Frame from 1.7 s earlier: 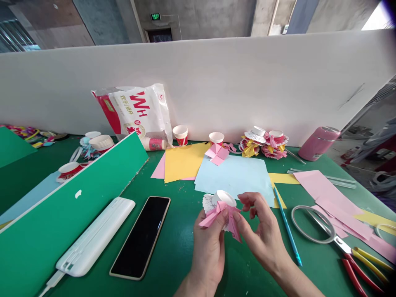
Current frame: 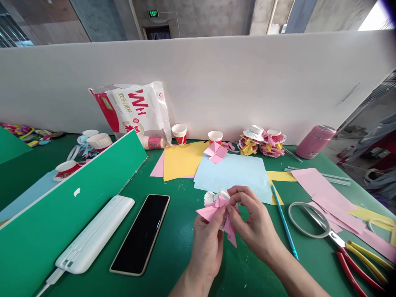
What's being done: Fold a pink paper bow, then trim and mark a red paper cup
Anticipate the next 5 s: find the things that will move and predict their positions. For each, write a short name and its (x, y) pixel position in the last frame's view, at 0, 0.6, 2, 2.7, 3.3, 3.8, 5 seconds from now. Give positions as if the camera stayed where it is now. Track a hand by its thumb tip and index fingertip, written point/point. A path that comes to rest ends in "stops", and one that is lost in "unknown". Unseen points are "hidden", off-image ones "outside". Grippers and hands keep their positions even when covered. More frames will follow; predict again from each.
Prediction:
white paper cup hat with pink bow: (218, 210) (218, 210) (216, 210) (215, 210) (226, 212) (227, 209) (224, 210)
left hand: (225, 204)/(227, 197) (227, 206)/(229, 200) (226, 208)/(226, 200) (225, 207)/(226, 201) (213, 202)/(224, 200) (219, 203)/(224, 200) (215, 205)/(221, 202)
right hand: (231, 207)/(229, 210) (230, 207)/(228, 209) (228, 208)/(227, 211) (228, 206)/(225, 210) (234, 205)/(230, 208) (241, 201)/(235, 195) (237, 197)/(230, 188)

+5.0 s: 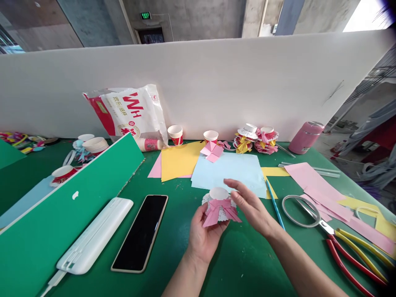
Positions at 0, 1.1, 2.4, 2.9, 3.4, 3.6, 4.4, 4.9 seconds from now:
white paper cup hat with pink bow: (220, 206) (229, 213) (238, 170) (236, 171) (234, 169) (233, 169) (233, 170) (228, 157)
folded pink paper piece: (212, 151) (212, 151) (210, 149) (198, 151) (185, 152) (180, 152) stops
red paper cup: (210, 137) (210, 137) (210, 137) (210, 137) (210, 137) (210, 137) (189, 136) (188, 137)
left hand: (211, 201)/(217, 199) (216, 206)/(223, 205) (201, 147)/(198, 146) unknown
right hand: (231, 193)/(224, 185) (240, 221)/(222, 187) (245, 166)/(245, 163) (243, 167)/(243, 163) (241, 164)/(241, 161) (241, 165)/(241, 162) (241, 165)/(240, 162) (236, 154)/(237, 148)

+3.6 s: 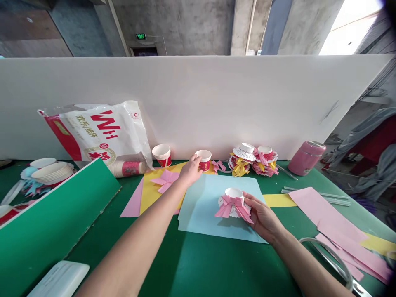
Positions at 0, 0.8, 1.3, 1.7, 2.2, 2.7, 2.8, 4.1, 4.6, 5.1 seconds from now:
white paper cup hat with pink bow: (233, 204) (233, 204) (226, 185) (209, 178) (202, 167) (206, 167) (206, 167) (213, 148) (247, 148) (247, 150)
red paper cup: (203, 160) (179, 158) stops
left hand: (203, 166)/(201, 159) (185, 163)/(182, 158) (188, 180)/(186, 175) (202, 198)/(200, 190) (210, 204)/(211, 195) (210, 205)/(212, 197) (210, 205)/(212, 197) (210, 205)/(213, 200) stops
right hand: (243, 198)/(242, 193) (243, 199)/(241, 192) (236, 183)/(236, 173) (216, 174)/(217, 165) (207, 159)/(207, 158) (215, 163)/(215, 161) (214, 165)/(214, 163) (224, 158)/(223, 153) (258, 154)/(258, 150) (257, 153)/(260, 152)

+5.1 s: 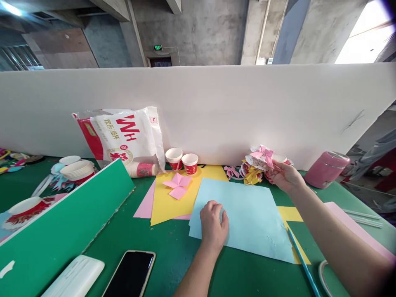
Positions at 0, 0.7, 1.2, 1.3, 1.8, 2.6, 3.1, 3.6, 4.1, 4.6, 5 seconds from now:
red paper cup: (190, 163) (190, 163) (190, 163) (190, 163) (190, 163) (190, 163) (191, 163) (212, 170) outside outside outside
left hand: (221, 212)/(225, 208) (222, 212)/(226, 208) (222, 211)/(226, 209) (222, 211)/(225, 209) (227, 210)/(225, 206) (186, 218)/(183, 206) (197, 175)/(195, 167) (220, 184)/(216, 179) outside outside outside/(112, 281)
right hand: (272, 161)/(276, 160) (274, 167)/(274, 163) (266, 169)/(267, 165) (265, 169)/(265, 164) (268, 222)/(263, 214) outside outside outside outside outside outside

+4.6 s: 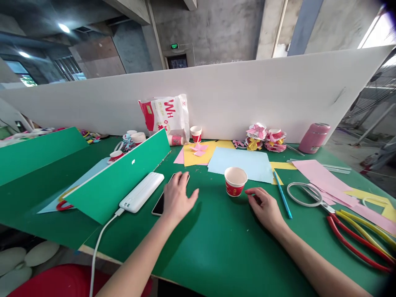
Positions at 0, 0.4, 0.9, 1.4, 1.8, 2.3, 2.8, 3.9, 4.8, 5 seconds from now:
left hand: (196, 188)/(188, 174) (181, 191)/(169, 177) (181, 187)/(171, 174) (180, 196)/(163, 183) (175, 213)/(158, 199) (196, 239)/(191, 207) unknown

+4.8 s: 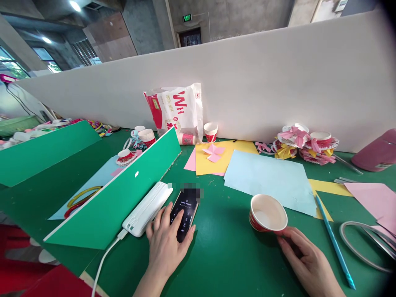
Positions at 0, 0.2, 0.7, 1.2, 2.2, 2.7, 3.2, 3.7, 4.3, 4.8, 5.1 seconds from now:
red paper cup: (267, 214) (267, 214) (267, 214) (267, 214) (279, 212) (264, 211) (263, 214) (270, 213) (261, 217) stops
left hand: (189, 227)/(184, 212) (188, 227)/(183, 212) (193, 228)/(190, 213) (187, 227)/(182, 210) (261, 201)/(278, 204) (247, 197)/(260, 198) (255, 204)/(264, 203) (254, 234)/(257, 239) (190, 253)/(186, 229) (182, 245)/(168, 220) (181, 246)/(172, 223)
right hand: (279, 240)/(273, 233) (279, 240)/(274, 234) (279, 240)/(273, 233) (287, 237)/(284, 224) (291, 227)/(300, 200) (285, 234)/(280, 231) (290, 238)/(285, 233) (282, 240)/(277, 234) (268, 244)/(264, 241) stops

